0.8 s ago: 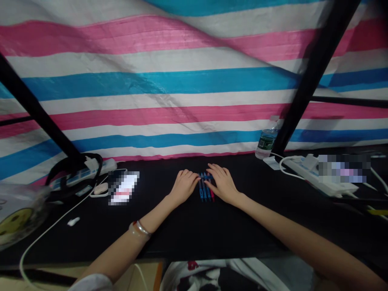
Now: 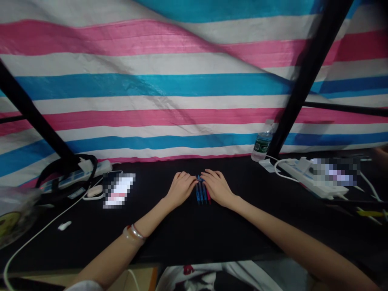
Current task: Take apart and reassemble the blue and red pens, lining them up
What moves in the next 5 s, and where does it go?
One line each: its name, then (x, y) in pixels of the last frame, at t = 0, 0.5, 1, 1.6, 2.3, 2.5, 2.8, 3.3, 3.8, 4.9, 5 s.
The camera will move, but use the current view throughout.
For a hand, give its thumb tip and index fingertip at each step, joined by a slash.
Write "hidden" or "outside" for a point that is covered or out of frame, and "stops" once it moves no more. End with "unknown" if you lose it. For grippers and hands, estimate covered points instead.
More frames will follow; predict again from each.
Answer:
blue pen: (199, 178) (200, 179) (199, 178) (185, 179) (181, 178) (181, 178) (185, 177) (201, 176) (204, 179) (201, 180) (201, 181)
left hand: (197, 182)/(197, 181) (200, 183)/(198, 185) (197, 180)/(196, 181) (188, 172)/(190, 176) (184, 170)/(186, 174) (185, 170)/(186, 174) (189, 173)/(189, 174) (193, 179)/(192, 177) (196, 183)/(195, 181) (197, 184)/(197, 183) (198, 184)/(198, 184)
right hand: (205, 183)/(199, 177) (208, 181)/(203, 181) (205, 181)/(201, 177) (213, 172)/(211, 175) (217, 168)/(219, 177) (216, 168)/(219, 177) (214, 170)/(215, 178) (209, 178)/(208, 177) (213, 181)/(208, 178) (207, 182)/(203, 181) (207, 181)/(204, 182)

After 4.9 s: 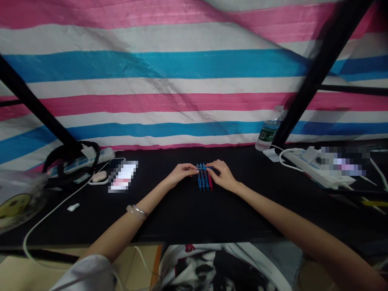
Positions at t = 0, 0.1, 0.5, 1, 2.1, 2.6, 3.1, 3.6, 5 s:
blue pen: (202, 168) (202, 169) (204, 165) (205, 168) (202, 168) (203, 169) (202, 169) (187, 167) (184, 168)
left hand: (199, 172)/(199, 171) (199, 172)/(199, 172) (196, 165)/(198, 171) (198, 169)/(198, 172) (196, 169)/(197, 171) (197, 171)/(198, 172) (195, 170)/(196, 172) (187, 158)/(190, 162) (186, 159)/(181, 148)
right hand: (208, 170)/(204, 169) (208, 169)/(205, 170) (215, 163)/(214, 166) (214, 161)/(220, 174) (212, 166)/(214, 172) (211, 165)/(219, 175) (212, 166)/(219, 176) (209, 170)/(215, 179) (210, 166)/(214, 176)

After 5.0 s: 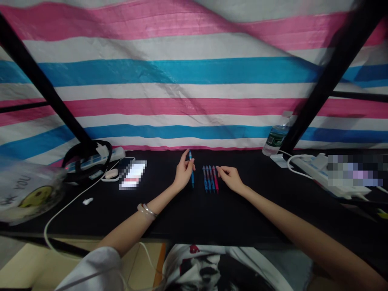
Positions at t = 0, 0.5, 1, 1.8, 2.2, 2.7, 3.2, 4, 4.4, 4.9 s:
blue pen: (192, 169) (195, 170) (195, 170) (196, 173) (198, 176) (201, 176) (198, 174) (198, 177) (199, 177) (205, 176)
left hand: (194, 160)/(189, 149) (194, 160)/(190, 153) (195, 160)/(191, 153) (197, 161)/(194, 156) (200, 169)/(198, 162) (201, 173)/(200, 168) (198, 173)/(195, 165) (197, 174)/(197, 167) (199, 176)/(200, 168) (202, 176)/(201, 168)

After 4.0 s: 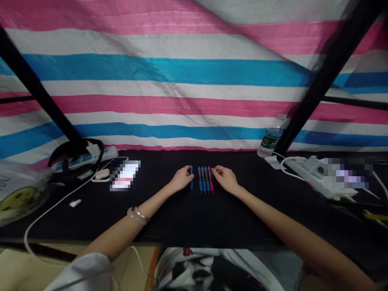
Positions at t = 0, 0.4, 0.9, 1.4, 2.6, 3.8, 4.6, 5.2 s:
blue pen: (192, 179) (193, 179) (199, 178) (200, 179) (200, 177) (200, 177) (200, 177) (196, 172)
blue pen: (200, 180) (200, 180) (200, 180) (200, 180) (200, 180) (200, 180) (200, 180) (197, 172)
blue pen: (204, 180) (204, 180) (204, 180) (204, 180) (204, 180) (204, 180) (204, 180) (200, 171)
left hand: (192, 175)/(193, 168) (195, 178)/(195, 169) (197, 178)/(197, 169) (198, 176)/(197, 169) (188, 169)/(189, 167) (188, 170)/(186, 170) (212, 186)/(214, 175) (214, 192)/(214, 185)

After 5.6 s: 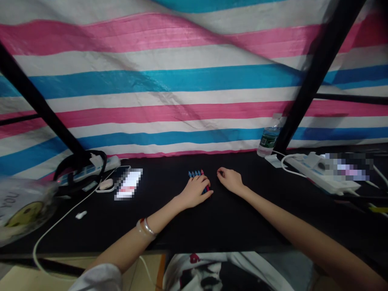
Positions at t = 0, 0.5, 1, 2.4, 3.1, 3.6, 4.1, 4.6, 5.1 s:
blue pen: (191, 176) (179, 179) stops
blue pen: (195, 175) (182, 178) stops
blue pen: (198, 174) (185, 176) stops
blue pen: (201, 175) (188, 175) hidden (194, 195) stops
red pen: (206, 182) (196, 181) (194, 177) (201, 171) (204, 172) stops
left hand: (213, 193)/(210, 189) (201, 186)/(199, 190) (196, 187)/(201, 183) (203, 175)/(201, 172) (200, 174)/(195, 178) (200, 174)/(195, 179) (200, 174)/(195, 180) (199, 172)/(195, 180) (202, 176)/(202, 176)
right hand: (219, 173)/(218, 173) (219, 173)/(218, 173) (219, 173)/(218, 173) (215, 173)/(209, 167) (215, 171)/(210, 170) (214, 173)/(207, 169) (215, 174)/(208, 172) (213, 176)/(209, 174) (214, 175)/(207, 172)

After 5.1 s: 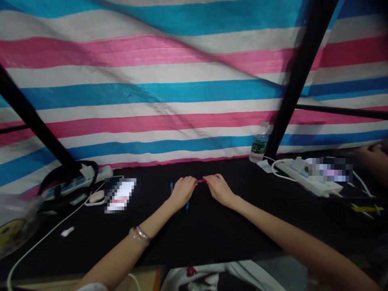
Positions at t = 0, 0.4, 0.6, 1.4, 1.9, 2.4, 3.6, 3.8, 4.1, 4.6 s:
red pen: (200, 181) (202, 186) (202, 184) (202, 186) (201, 186) (200, 186) (199, 183) (199, 184) (200, 187) (218, 171)
left hand: (197, 184)/(197, 185) (200, 188)/(197, 190) (200, 187)/(197, 189) (200, 187)/(198, 189) (200, 188)/(198, 190) (199, 187)/(197, 190) (199, 185)/(196, 187) (196, 184)/(192, 188) (196, 183)/(191, 194) (191, 177)/(188, 189)
right hand: (209, 184)/(201, 180) (210, 186)/(206, 187) (209, 187)/(204, 184) (206, 188)/(203, 187) (206, 185)/(203, 185) (207, 186)/(202, 185) (208, 186)/(199, 182) (209, 184)/(201, 183) (210, 186)/(204, 188) (216, 173)/(213, 172)

